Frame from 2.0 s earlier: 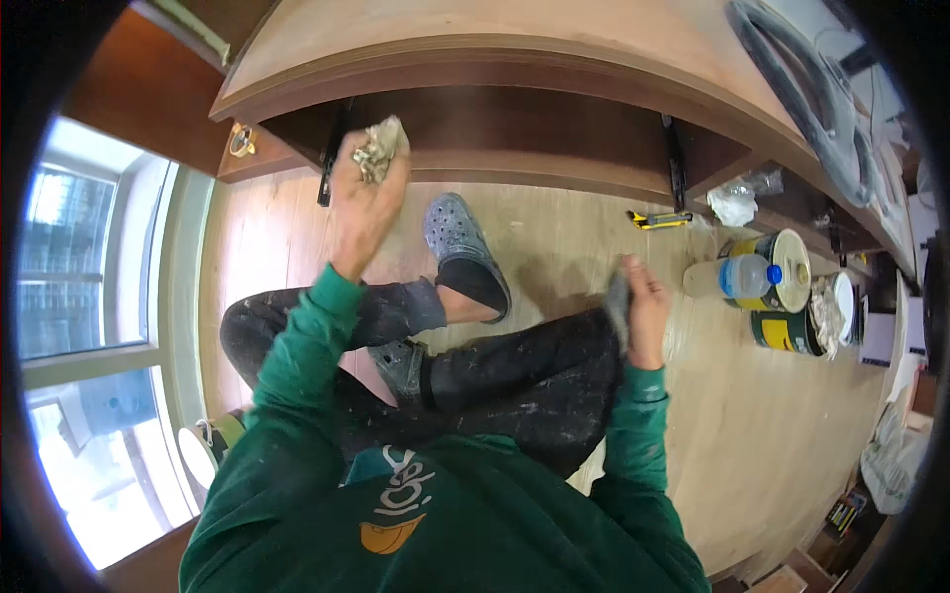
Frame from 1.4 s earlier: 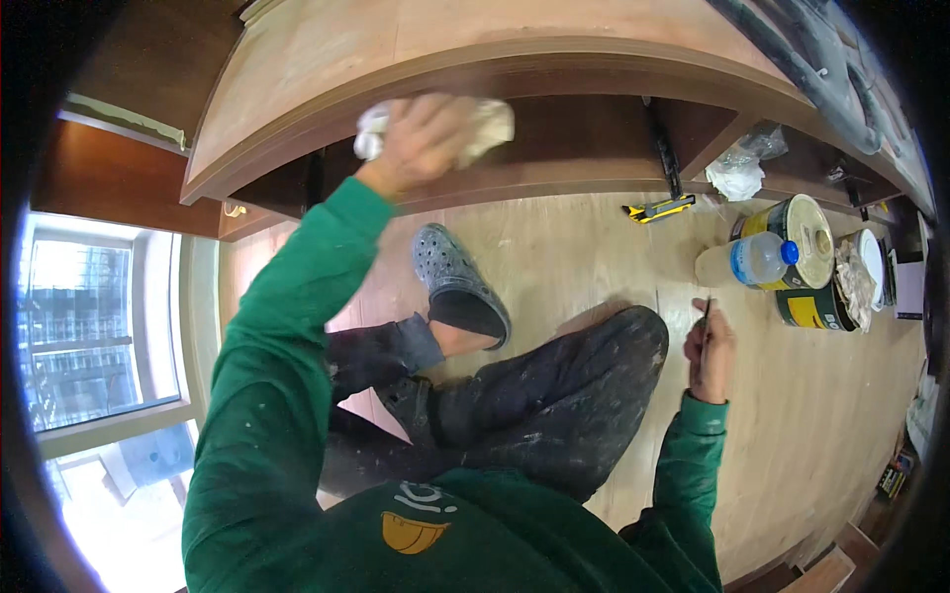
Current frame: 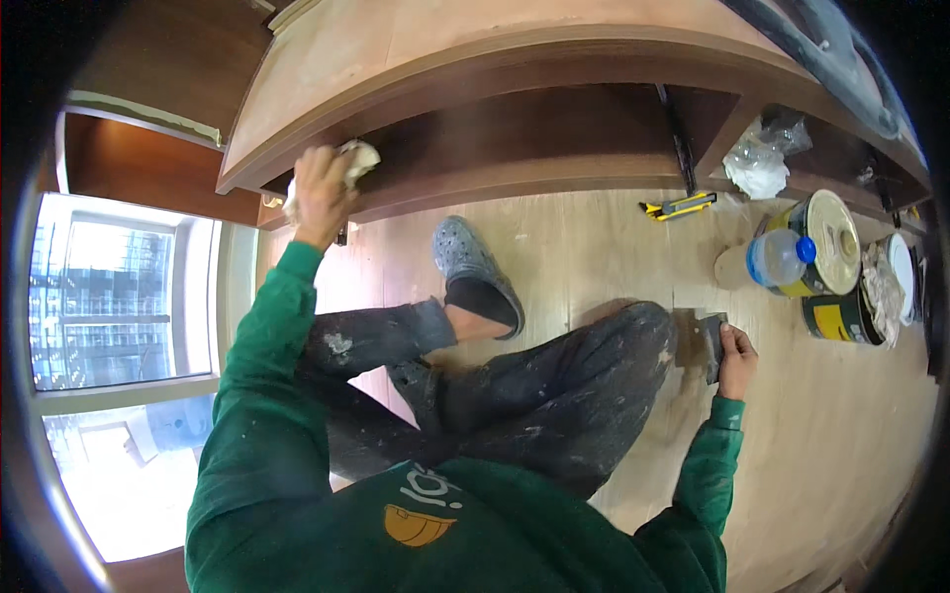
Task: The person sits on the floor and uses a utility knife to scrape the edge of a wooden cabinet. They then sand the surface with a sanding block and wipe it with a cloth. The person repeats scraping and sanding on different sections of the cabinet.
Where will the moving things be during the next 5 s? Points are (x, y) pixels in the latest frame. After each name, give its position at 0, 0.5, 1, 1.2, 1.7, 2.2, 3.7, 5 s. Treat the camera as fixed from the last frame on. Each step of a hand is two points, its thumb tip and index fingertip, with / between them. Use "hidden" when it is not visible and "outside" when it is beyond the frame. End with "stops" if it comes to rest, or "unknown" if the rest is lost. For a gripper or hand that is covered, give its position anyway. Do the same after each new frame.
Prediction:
crumpled white cloth: (344, 168) (517, 197) (456, 131) (562, 106) (429, 144) (609, 109) (727, 141) (678, 154)
left hand: (351, 175)/(353, 157) (435, 180)/(468, 170) (383, 67)/(379, 46) (382, 58)/(375, 36) (392, 49)/(391, 34) (374, 58)/(374, 42) (374, 57)/(369, 41) (657, 83)/(667, 94)
right hand: (725, 326)/(722, 328) (493, 210)/(504, 190) (468, 106)/(487, 102) (578, 81)/(589, 82) (444, 132)/(463, 125) (626, 84)/(633, 85) (713, 140)/(726, 145) (742, 389)/(754, 391)

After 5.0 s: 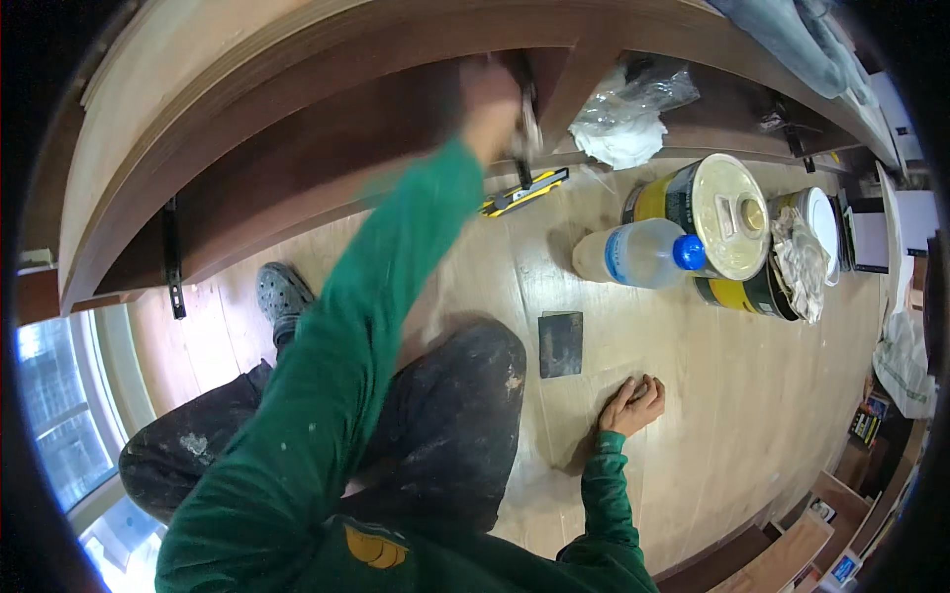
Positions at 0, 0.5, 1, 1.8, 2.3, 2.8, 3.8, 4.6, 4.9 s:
crumpled white cloth: (522, 130) (505, 144) (538, 122) (357, 272) (368, 274) (366, 275) (363, 279) (360, 277) (398, 306)
dark gray sanding pad: (560, 344) (560, 344) (560, 332) (504, 194) (502, 240) (517, 252) (533, 151) (532, 199) (547, 341)
left hand: (492, 48)/(507, 59) (544, 103)/(528, 116) (583, 65)/(575, 62) (361, 244)/(364, 248) (367, 240)/(367, 248) (368, 241)/(368, 250) (366, 242)/(367, 249) (365, 246)/(367, 249) (452, 241)/(445, 210)
right hand: (636, 378)/(651, 376) (633, 380)/(648, 377) (550, 340)/(584, 331) (579, 104)/(579, 117) (507, 242)/(527, 204) (523, 260)/(541, 228) (566, 96)/(607, 101) (567, 162)/(578, 158) (571, 302)/(559, 297)

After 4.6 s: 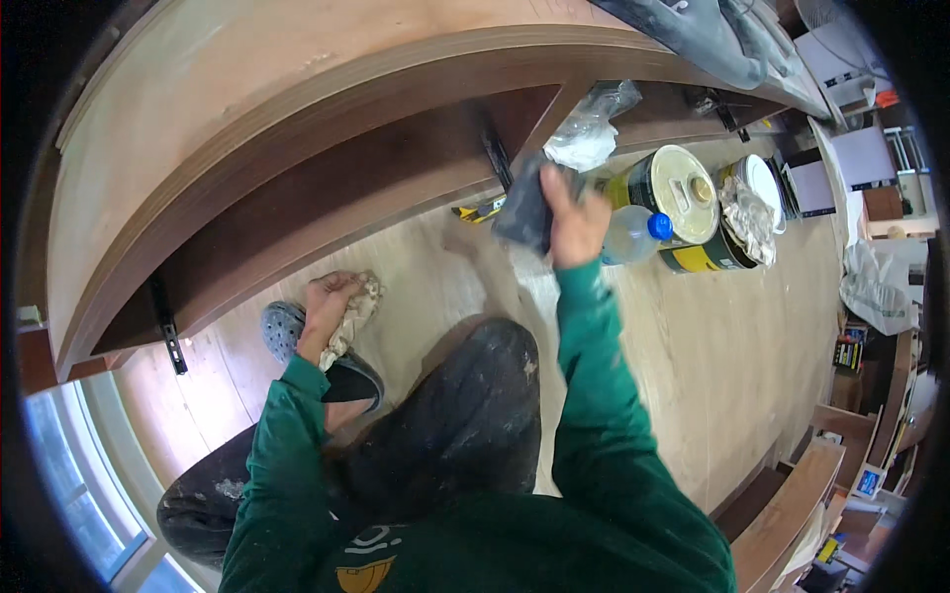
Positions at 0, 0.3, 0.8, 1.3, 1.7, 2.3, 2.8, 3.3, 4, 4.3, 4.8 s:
crumpled white cloth: (353, 311) (395, 332) (395, 332) (395, 332) (395, 332) (395, 332) (395, 332) (395, 332) (383, 329) (382, 324) (461, 213)
dark gray sanding pad: (530, 205) (559, 318) (546, 286) (574, 203) (547, 148) (527, 168) (529, 165) (533, 165) (550, 116) (556, 116) (545, 310)
left hand: (361, 277)/(362, 281) (451, 256)/(439, 230) (511, 168)/(507, 164) (514, 141)/(499, 147) (385, 265)/(376, 266) (390, 276)/(376, 281) (388, 273)/(373, 278) (388, 275)/(374, 280) (386, 300)/(373, 274) (393, 347)/(385, 304) (451, 179)/(437, 160)
right hand: (546, 171)/(551, 166) (565, 287)/(553, 287) (548, 267)/(567, 247) (567, 177)/(562, 180) (525, 138)/(549, 145) (518, 157)/(536, 159) (520, 164)/(536, 166) (518, 153)/(535, 153) (543, 82)/(549, 88) (553, 95)/(560, 106) (537, 293)/(529, 296)

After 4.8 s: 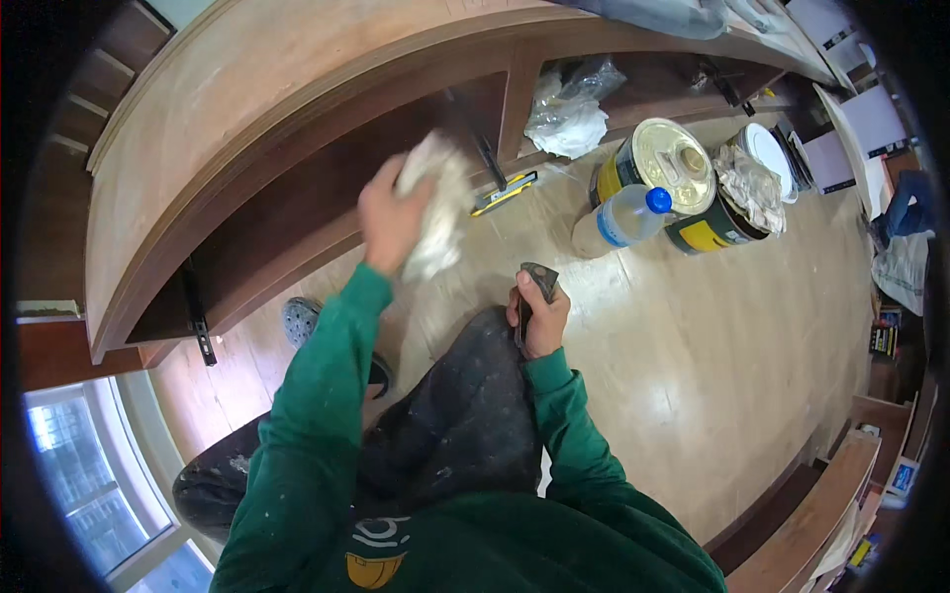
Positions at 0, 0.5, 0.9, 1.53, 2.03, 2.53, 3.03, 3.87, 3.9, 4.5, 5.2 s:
crumpled white cloth: (436, 205) (519, 116) (504, 167) (412, 317) stops
dark gray sanding pad: (534, 294) (533, 289) (530, 289) (543, 282) (545, 288) (548, 285) (549, 283) (407, 142) (405, 138) (429, 107) (418, 122)
left hand: (433, 176)/(421, 162) (497, 118)/(488, 110) (493, 160)/(488, 149) (427, 213)/(406, 183) (516, 156)/(486, 126) (488, 198)/(465, 153) (375, 262)/(370, 222) (192, 204)/(175, 158) (203, 200)/(187, 149) (213, 201)/(193, 141) (217, 194)/(195, 135)
right hand: (524, 277)/(520, 281) (523, 278)/(526, 279) (522, 284)/(526, 274) (515, 288)/(539, 275) (524, 290)/(546, 272) (535, 287)/(556, 261) (541, 285)/(566, 256) (423, 129)/(424, 107) (411, 119)/(414, 99) (426, 95)/(426, 94) (404, 118)/(390, 116)

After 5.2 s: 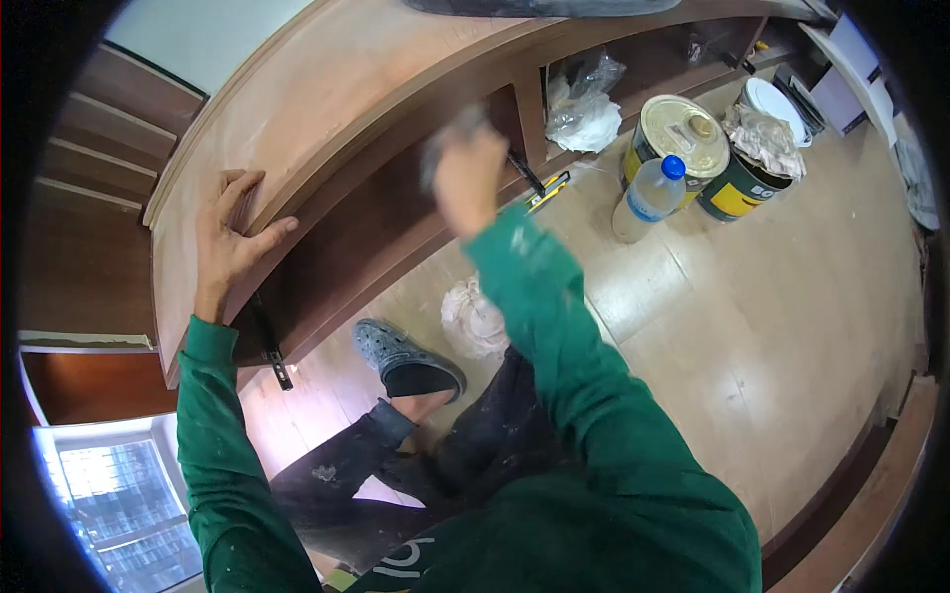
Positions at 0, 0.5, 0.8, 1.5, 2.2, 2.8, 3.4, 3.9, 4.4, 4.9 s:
dark gray sanding pad: (453, 139) (540, 116) (540, 103) (541, 123) (545, 142) (549, 118) (549, 104) (573, 95) (565, 159) (548, 164)
right hand: (440, 138)/(428, 138) (529, 103)/(531, 106) (524, 94)/(528, 99) (525, 111)/(532, 114) (530, 128)/(543, 129) (528, 112)/(546, 110) (534, 108)/(547, 107) (531, 102)/(570, 90) (539, 158)/(561, 150) (538, 160)/(554, 157)

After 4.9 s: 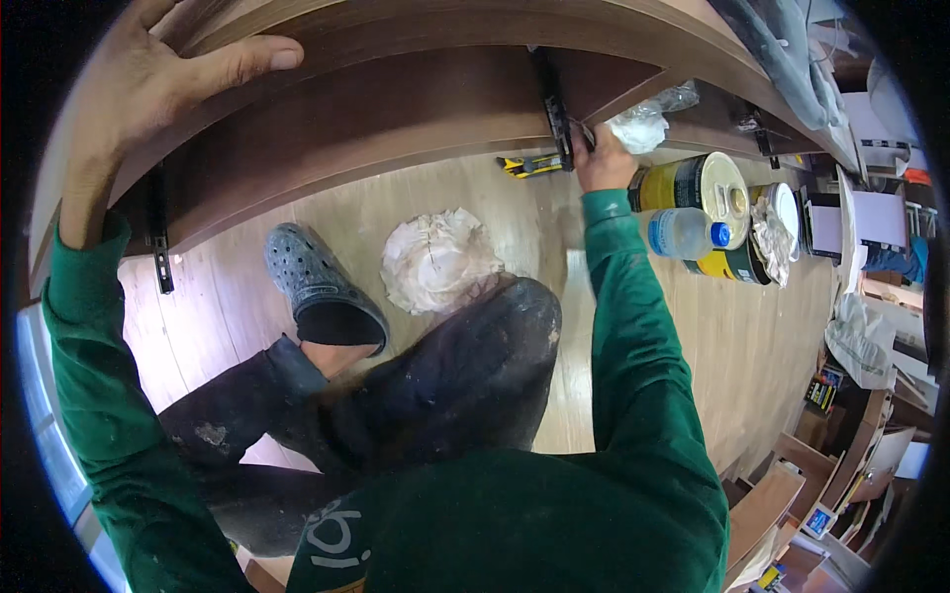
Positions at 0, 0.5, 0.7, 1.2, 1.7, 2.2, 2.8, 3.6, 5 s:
dark gray sanding pad: (585, 136) (595, 143) (628, 162) (676, 89) (617, 112) (620, 111) (605, 122) (604, 158) (613, 131)
right hand: (576, 126)/(596, 134) (589, 135)/(603, 132) (603, 140)/(629, 150) (637, 64)/(672, 87) (600, 98)/(612, 107) (607, 91)/(625, 106) (593, 102)/(613, 121) (585, 141)/(600, 153) (670, 122)/(638, 81)

